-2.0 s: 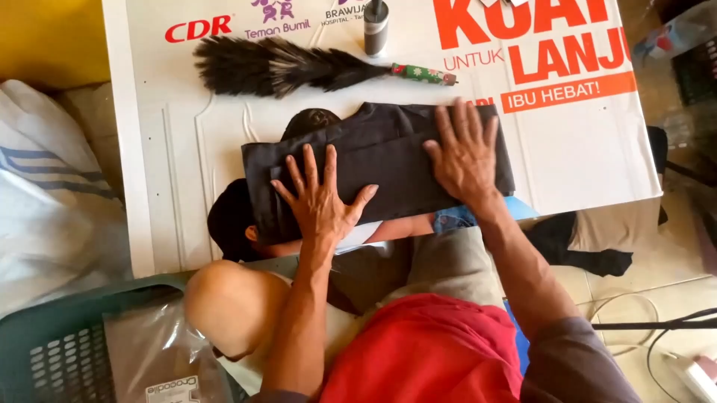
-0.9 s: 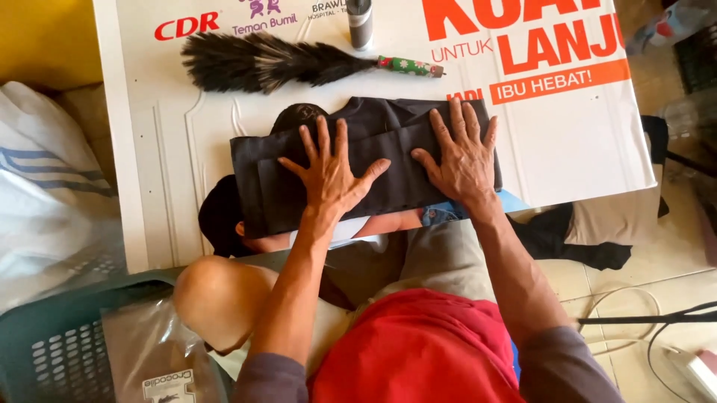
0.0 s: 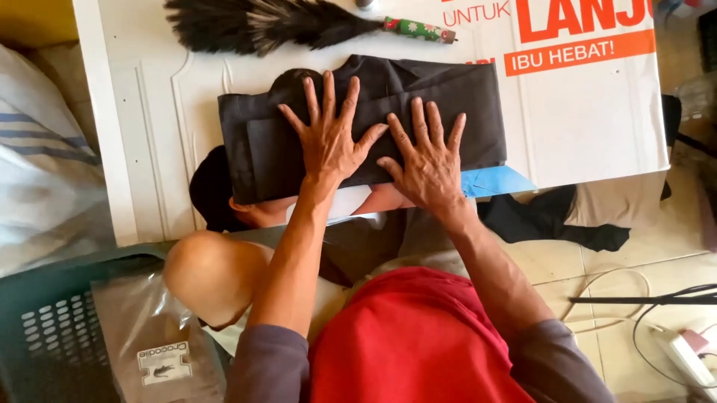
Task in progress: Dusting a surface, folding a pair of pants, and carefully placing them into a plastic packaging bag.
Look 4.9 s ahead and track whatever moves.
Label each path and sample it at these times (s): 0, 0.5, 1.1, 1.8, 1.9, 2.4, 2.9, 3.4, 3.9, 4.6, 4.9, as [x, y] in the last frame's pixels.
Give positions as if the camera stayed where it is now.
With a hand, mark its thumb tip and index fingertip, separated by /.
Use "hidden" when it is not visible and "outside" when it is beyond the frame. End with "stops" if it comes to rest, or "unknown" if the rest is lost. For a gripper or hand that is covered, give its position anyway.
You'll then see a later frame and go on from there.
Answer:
clear plastic packaging bag: hidden hidden hidden [346, 222] [347, 223] [351, 222] [346, 278] [387, 175] [371, 170] [354, 138] [346, 146]
left hand: [384, 127]/[356, 79] [368, 152]/[343, 116] [370, 161]/[333, 119] [357, 153]/[333, 117] [359, 151]/[336, 117] [356, 148]/[335, 113] [347, 146]/[345, 121] [338, 191]/[324, 154] [312, 175]/[305, 142] [249, 116]/[210, 103] [265, 132]/[211, 122]
right hand: [377, 160]/[391, 115] [414, 156]/[453, 118] [356, 256]/[344, 250] [361, 222]/[365, 220] [361, 225]/[365, 222] [356, 215]/[355, 204] [386, 281]/[385, 289] [478, 120]/[464, 118] [458, 123]/[460, 115] [435, 110]/[434, 83] [421, 118]/[413, 106]

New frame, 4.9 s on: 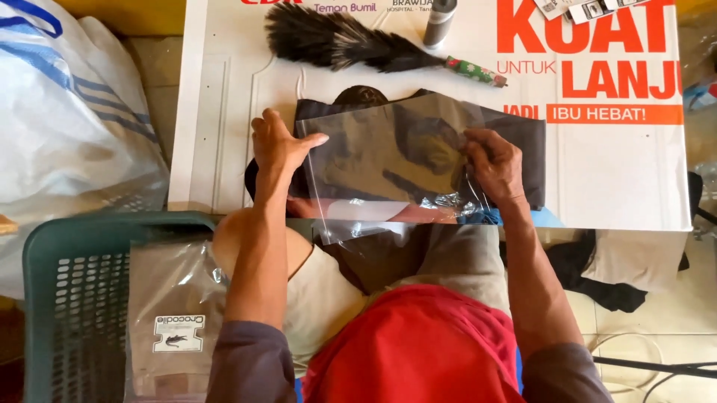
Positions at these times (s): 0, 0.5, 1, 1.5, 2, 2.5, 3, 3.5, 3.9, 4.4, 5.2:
left hand: [324, 136]/[278, 120] [325, 160]/[302, 147] [310, 116]/[305, 115] [305, 121]/[295, 113] [305, 119]/[294, 113] [308, 120]/[296, 113] [309, 116]/[294, 111] [308, 114]/[295, 110] [310, 115]/[297, 110] [309, 113]/[295, 107] [306, 110]/[298, 107]
right hand: [468, 146]/[463, 135] [477, 146]/[478, 136] [468, 158]/[467, 152] [467, 157]/[467, 152] [457, 161]/[472, 137] stops

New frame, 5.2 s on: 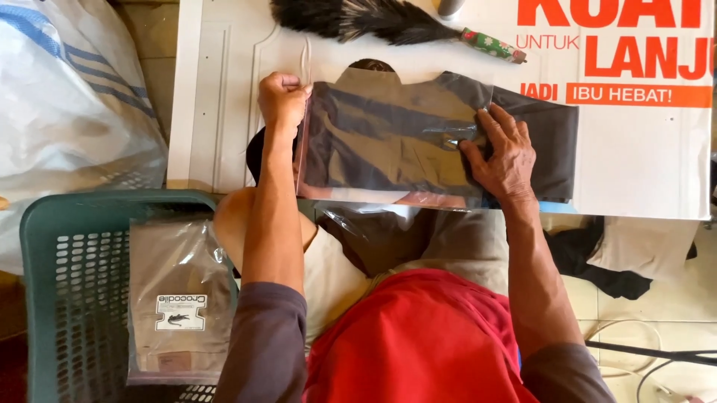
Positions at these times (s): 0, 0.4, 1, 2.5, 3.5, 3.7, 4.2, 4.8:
clear plastic packaging bag: [395, 138] [394, 138] [393, 135] [397, 134] [357, 58] [352, 54] [337, 42] [337, 42]
left hand: [308, 88]/[299, 84] [394, 105]/[390, 83] [449, 169]/[444, 126] [449, 171]/[446, 127] [397, 120]/[379, 92] [390, 104]/[374, 76] [426, 82]/[433, 65] [483, 127]/[480, 110]
right hand: [463, 145]/[480, 113] [457, 145]/[477, 111] [456, 140]/[476, 108] [459, 141]/[483, 105] [407, 53]/[432, 20] [467, 109]/[503, 84] [535, 164]/[575, 142] [481, 85]/[487, 83]

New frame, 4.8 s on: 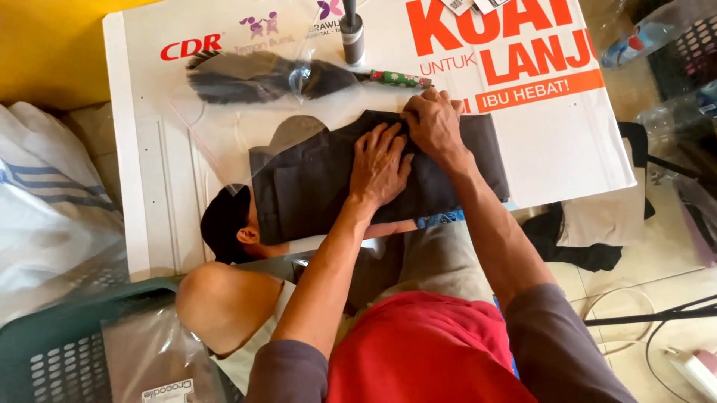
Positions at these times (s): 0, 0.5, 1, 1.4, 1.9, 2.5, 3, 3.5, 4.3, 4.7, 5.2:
dark grey folded pants: [379, 172] [375, 175] [377, 177] [338, 182] stops
left hand: [411, 155]/[405, 140] [409, 152]/[409, 126] [409, 154]/[407, 124] [402, 149]/[389, 123] [344, 120]/[357, 121] [356, 160]/[329, 138] [360, 162]/[333, 139] [357, 162]/[326, 136] [344, 158]/[322, 137] [355, 174]/[351, 143] [365, 195]/[341, 153]
right hand: [403, 116]/[409, 113] [475, 184]/[515, 166] [419, 188]/[440, 178] [393, 216]/[403, 186] [401, 224]/[403, 185] [392, 231]/[395, 186] [375, 115]/[369, 99] [373, 120]/[377, 92] [365, 167]/[379, 136] stops

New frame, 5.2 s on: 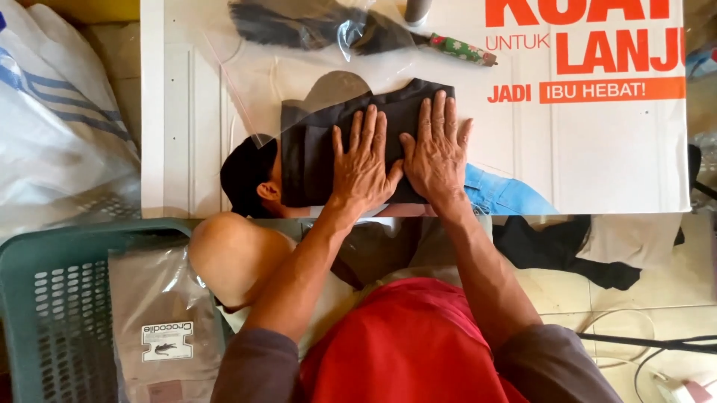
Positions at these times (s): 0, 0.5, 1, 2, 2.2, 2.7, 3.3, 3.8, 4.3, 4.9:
dark grey folded pants: [367, 148] [367, 148] [371, 146] [454, 153] [476, 162] [483, 174] [494, 174] [497, 169] stops
clear plastic packaging bag: [297, 67] [297, 67] [297, 67] [301, 94] [299, 104] [310, 129] [309, 132] [308, 132] [307, 127] [311, 125]
left hand: [398, 164]/[383, 114] [399, 169]/[380, 114] [389, 152]/[376, 104] [348, 50]/[361, 59] [327, 127]/[318, 85] [337, 102]/[302, 78] [355, 134]/[358, 124] [368, 138]/[370, 129] [383, 153]/[374, 129] [336, 114]/[334, 106]
right hand: [401, 138]/[426, 101] [401, 134]/[429, 99] [399, 152]/[423, 118] [437, 133]/[473, 105] [459, 152]/[454, 119] [406, 180]/[425, 128] [382, 205]/[402, 151] [382, 133]/[394, 119] [379, 132]/[396, 122] [390, 129]/[400, 115]

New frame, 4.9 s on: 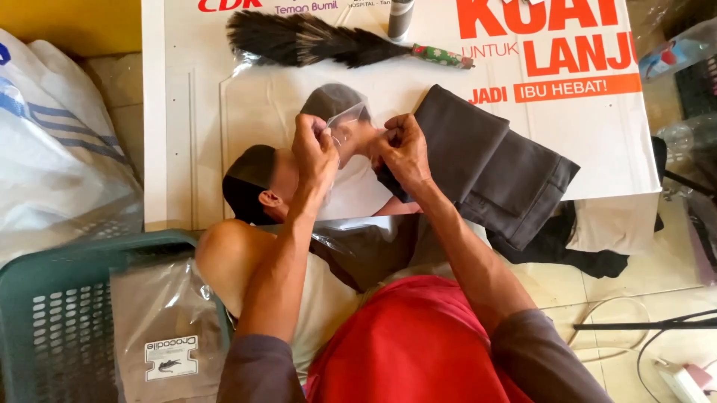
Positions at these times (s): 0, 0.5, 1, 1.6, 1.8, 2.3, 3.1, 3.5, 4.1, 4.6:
dark grey folded pants: [482, 167] [478, 169] [489, 189] [447, 190] [443, 183] [435, 146] [438, 146] [436, 148] [410, 146] [396, 152]
clear plastic packaging bag: [305, 138] [298, 143] [296, 147] [297, 151] [295, 149] [296, 150] [300, 147] [298, 150] [292, 148] [278, 152]
left hand: [326, 131]/[324, 124] [353, 143]/[344, 135] [372, 149]/[362, 144] [361, 142]/[350, 138] [367, 143]/[354, 138] [377, 152]/[357, 140] [367, 151]/[357, 139] [375, 153]/[369, 143] [368, 153]/[355, 133] [319, 187]/[293, 192]
right hand: [378, 141]/[386, 127] [372, 218]/[396, 164] [439, 227]/[427, 189] [413, 261]/[389, 214] [406, 252]/[383, 203] [370, 204]/[368, 168] [369, 211]/[373, 169] [488, 158]/[530, 141] [454, 155]/[498, 123] [375, 112]/[368, 71]

